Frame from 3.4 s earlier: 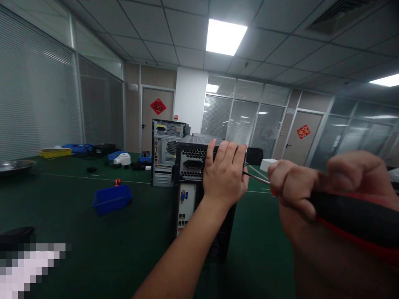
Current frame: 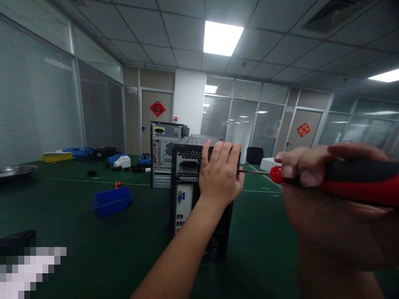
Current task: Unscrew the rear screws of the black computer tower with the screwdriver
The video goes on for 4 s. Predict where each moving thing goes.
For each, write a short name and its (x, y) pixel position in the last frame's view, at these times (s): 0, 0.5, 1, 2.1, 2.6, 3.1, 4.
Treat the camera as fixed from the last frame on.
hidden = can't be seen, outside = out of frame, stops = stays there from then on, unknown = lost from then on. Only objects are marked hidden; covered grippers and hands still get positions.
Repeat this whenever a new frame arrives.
red and black screwdriver: hidden (328, 211) hidden (323, 187) (338, 198) (336, 203) (337, 246)

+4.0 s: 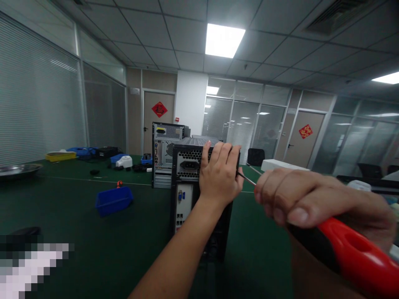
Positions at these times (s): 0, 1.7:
red and black screwdriver: (321, 239) (317, 210)

